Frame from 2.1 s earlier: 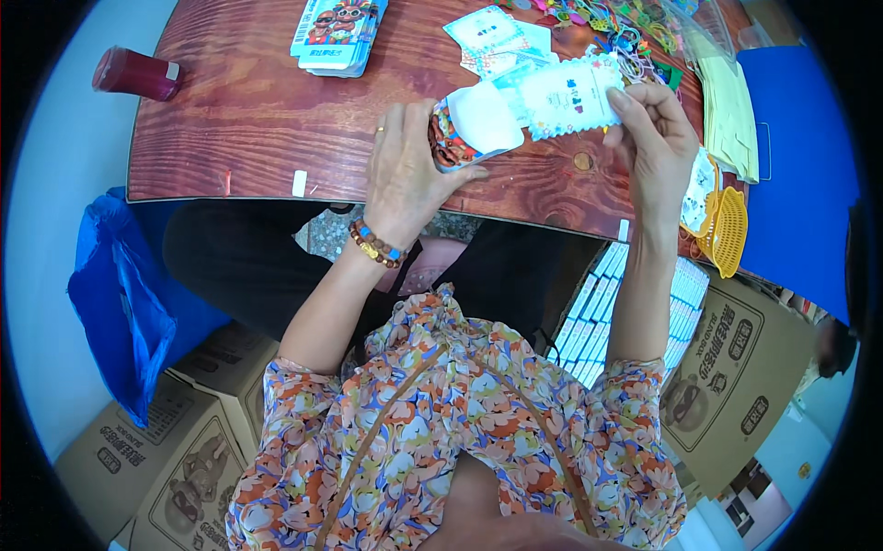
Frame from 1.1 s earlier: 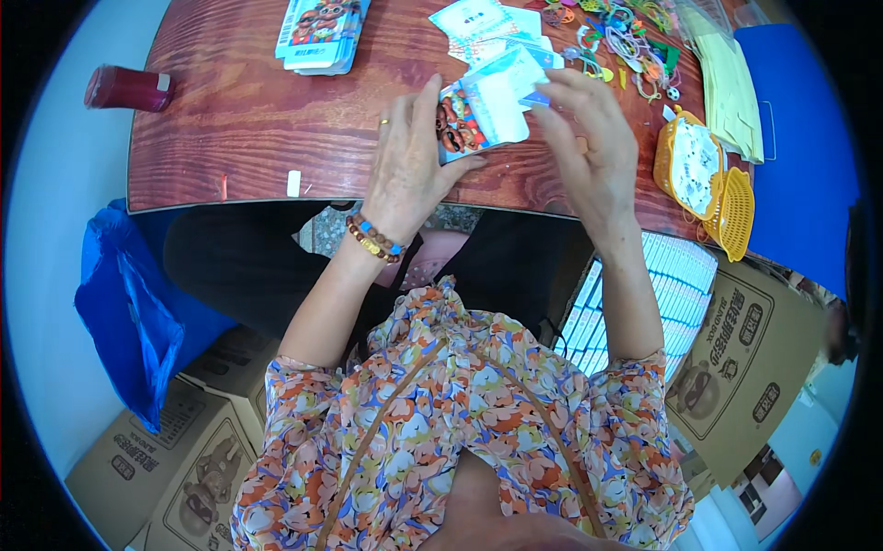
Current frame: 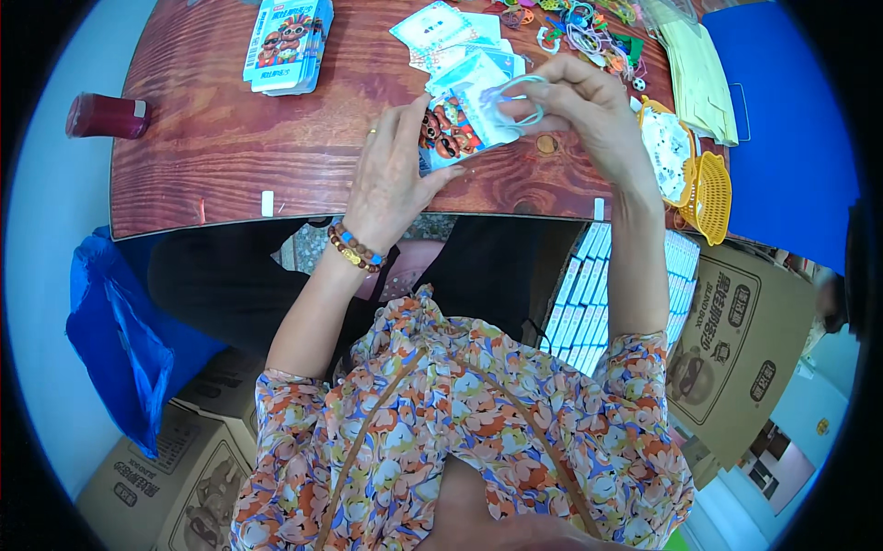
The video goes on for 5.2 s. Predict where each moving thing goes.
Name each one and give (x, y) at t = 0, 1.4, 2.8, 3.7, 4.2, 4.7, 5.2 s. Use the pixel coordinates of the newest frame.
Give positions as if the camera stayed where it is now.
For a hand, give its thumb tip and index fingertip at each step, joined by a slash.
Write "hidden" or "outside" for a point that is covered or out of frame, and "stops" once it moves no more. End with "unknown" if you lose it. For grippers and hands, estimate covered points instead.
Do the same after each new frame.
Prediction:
small blue cartoon-printed box: (455, 128) (451, 134) (486, 153) (483, 153) (481, 154) (507, 159) (501, 162)
small white sachet: hidden hidden hidden (676, 178) (689, 189) (681, 144) (663, 142)
left hand: (450, 168)/(427, 97) (452, 174)/(420, 106) (484, 192)/(462, 120) unknown
right hand: (543, 82)/(531, 82) (580, 72)/(578, 69) (653, 138)/(658, 141) (676, 158)/(676, 162) (692, 167)/(689, 167) (689, 152)/(683, 144) (670, 147)/(668, 140)

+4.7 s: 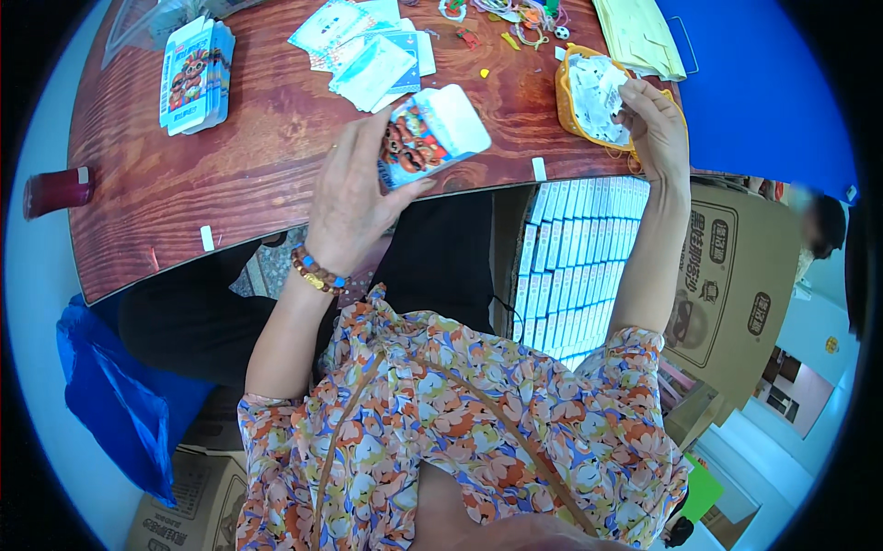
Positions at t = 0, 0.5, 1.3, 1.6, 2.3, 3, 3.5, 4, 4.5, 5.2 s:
small blue cartoon-printed box: (419, 139) (415, 143) (425, 144) (420, 142) (384, 148) (395, 145) (375, 121) (370, 134) (372, 184) (382, 206)
small white sachet: (615, 83) (597, 86) (463, 117) hidden hidden hidden hidden hidden hidden hidden
small orange ring trinket: hidden hidden hidden hidden (648, 147) (414, 107) hidden hidden hidden hidden
left hand: (420, 180)/(387, 106) (422, 187)/(386, 112) (426, 183)/(398, 110) (417, 183)/(383, 112) (396, 185)/(360, 119) (404, 180)/(361, 116) (393, 161)/(331, 101) (380, 170)/(330, 106) (353, 184)/(344, 143) (370, 205)/(354, 162)
right hand: (626, 88)/(617, 82) (605, 89)/(603, 83) (478, 111)/(476, 113) (454, 140)/(447, 122) (643, 133)/(648, 139) (434, 113)/(423, 86) (419, 161)/(419, 118) (408, 149)/(403, 113) (409, 156)/(395, 133) (402, 161)/(381, 152)

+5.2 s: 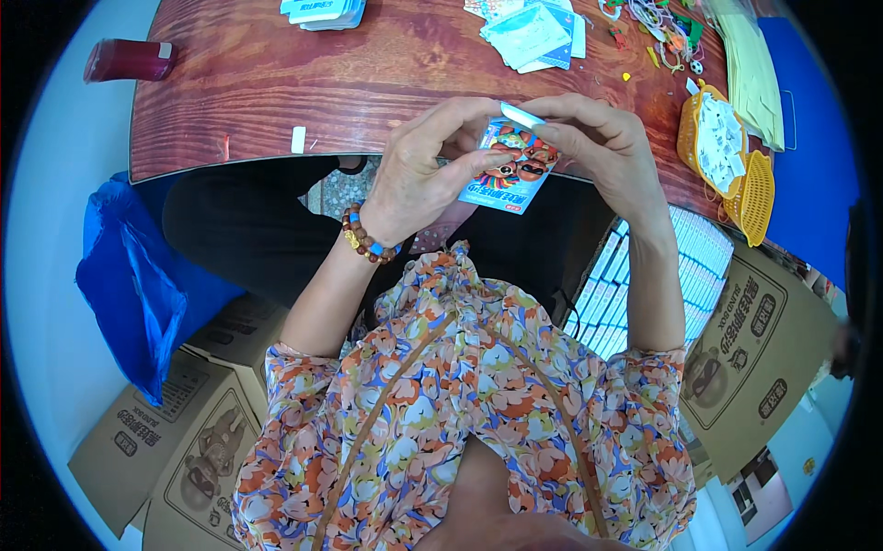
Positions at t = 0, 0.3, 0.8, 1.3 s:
left hand: (500, 158)/(498, 111) (507, 162)/(483, 107) (509, 161)/(487, 104) (514, 169)/(522, 106)
right hand: (546, 128)/(526, 112) (546, 137)/(525, 119) (548, 149)/(531, 120) (555, 185)/(546, 139)

